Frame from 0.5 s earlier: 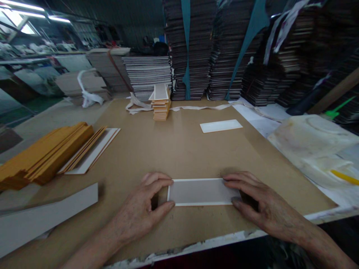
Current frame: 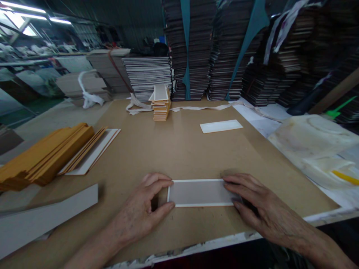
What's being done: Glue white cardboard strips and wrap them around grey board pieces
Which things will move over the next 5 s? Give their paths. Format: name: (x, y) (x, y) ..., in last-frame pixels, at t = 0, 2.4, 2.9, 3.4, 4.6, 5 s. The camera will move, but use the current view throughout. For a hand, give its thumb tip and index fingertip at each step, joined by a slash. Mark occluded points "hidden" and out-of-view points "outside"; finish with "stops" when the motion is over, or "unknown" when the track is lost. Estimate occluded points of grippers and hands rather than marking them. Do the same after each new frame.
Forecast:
grey board glued on white strip: (203, 193) (158, 85) (159, 93) stops
white cardboard strip: (221, 126) (221, 126) (221, 126) (215, 129) hidden (166, 221)
grey board piece: (48, 217) (48, 217) (48, 217) (48, 217) (55, 223) (79, 238)
right hand: (237, 202)/(224, 188) (162, 90)/(166, 93) (184, 100)/(183, 92) (215, 131)/(212, 123) unknown

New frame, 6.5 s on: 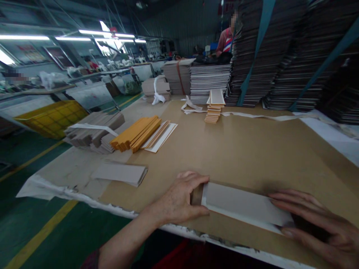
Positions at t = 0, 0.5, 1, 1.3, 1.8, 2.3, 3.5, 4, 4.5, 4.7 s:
white cardboard strip: (244, 214) (242, 209) (242, 210) (239, 205) (240, 203) (239, 202) (239, 202) (238, 203) (242, 205) (244, 206)
grey board piece: (247, 204) (245, 207) (245, 208) (239, 206) (236, 206) (233, 206) (232, 207) (230, 207) (233, 207) (235, 206)
left hand: (211, 216)/(211, 181) (211, 211)/(213, 185) (210, 209)/(214, 189) (208, 204)/(212, 189) (206, 202)/(212, 189) (206, 202)/(212, 189) (206, 201)/(212, 189) (204, 204)/(213, 189) (235, 242)/(238, 210) (234, 240)/(239, 209)
right hand: (284, 226)/(272, 202) (282, 228)/(270, 205) (281, 229)/(268, 205) (278, 231)/(266, 205) (280, 231)/(264, 204) (281, 230)/(263, 206) (280, 227)/(265, 208) (282, 230)/(266, 209) (277, 233)/(266, 207) (310, 236)/(292, 206)

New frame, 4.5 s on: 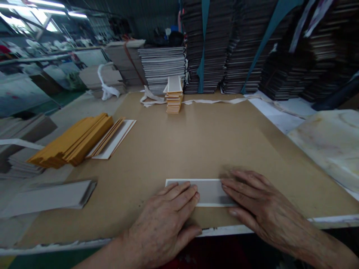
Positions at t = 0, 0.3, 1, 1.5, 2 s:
white cardboard strip: (201, 192) (203, 192) (187, 197) (172, 69) (165, 80)
grey board piece: (201, 192) (203, 192) (186, 200) (172, 68) (165, 79)
left hand: (197, 230)/(200, 197) (196, 228)/(200, 197) (177, 222)/(193, 208) (138, 114)/(139, 101) (149, 84)/(154, 92)
right hand: (231, 206)/(222, 187) (254, 200)/(241, 179) unknown

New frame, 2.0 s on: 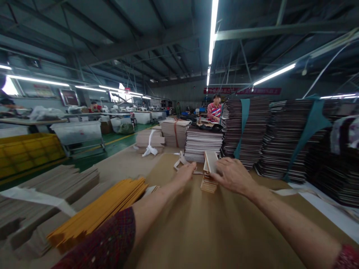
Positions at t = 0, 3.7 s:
left hand: (196, 161)/(198, 167) (203, 157)/(210, 161)
right hand: (213, 170)/(215, 168) (225, 162)/(223, 159)

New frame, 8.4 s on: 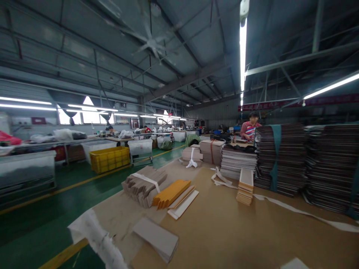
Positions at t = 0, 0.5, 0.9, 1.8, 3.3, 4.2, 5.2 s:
bunch of white and orange strips: outside outside outside outside (250, 250) outside (258, 258)

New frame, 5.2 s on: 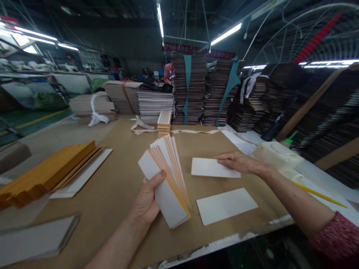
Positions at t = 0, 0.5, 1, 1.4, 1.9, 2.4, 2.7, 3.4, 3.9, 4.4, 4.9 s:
bunch of white and orange strips: (166, 182) (168, 183) (171, 182) (171, 183) (172, 183) (172, 184) (173, 186) (172, 185) (175, 189) (177, 195) (163, 181)
white cardboard strip: (215, 167) (211, 182) (214, 182) (214, 182) (220, 190) stops
white cardboard strip: hidden hidden hidden hidden hidden hidden hidden hidden hidden (195, 182) (212, 158)
left hand: (168, 172)/(164, 163) (172, 174)/(167, 164) (176, 176)/(171, 165) (177, 176)/(171, 165) (177, 177)/(171, 166) (178, 177)/(172, 166) (178, 178)/(172, 167) (178, 177)/(173, 167) (180, 179)/(175, 169) (182, 182)/(181, 174) (167, 171)/(162, 164)
right hand: (219, 159)/(213, 160) (212, 174)/(204, 174) (209, 208)/(200, 184) (208, 196)/(201, 175) (214, 206)/(205, 183) (218, 193)/(209, 175) (217, 190)/(210, 172) (235, 195)/(219, 182) (229, 194)/(216, 185) (193, 166)/(193, 177) (204, 150)/(204, 151)

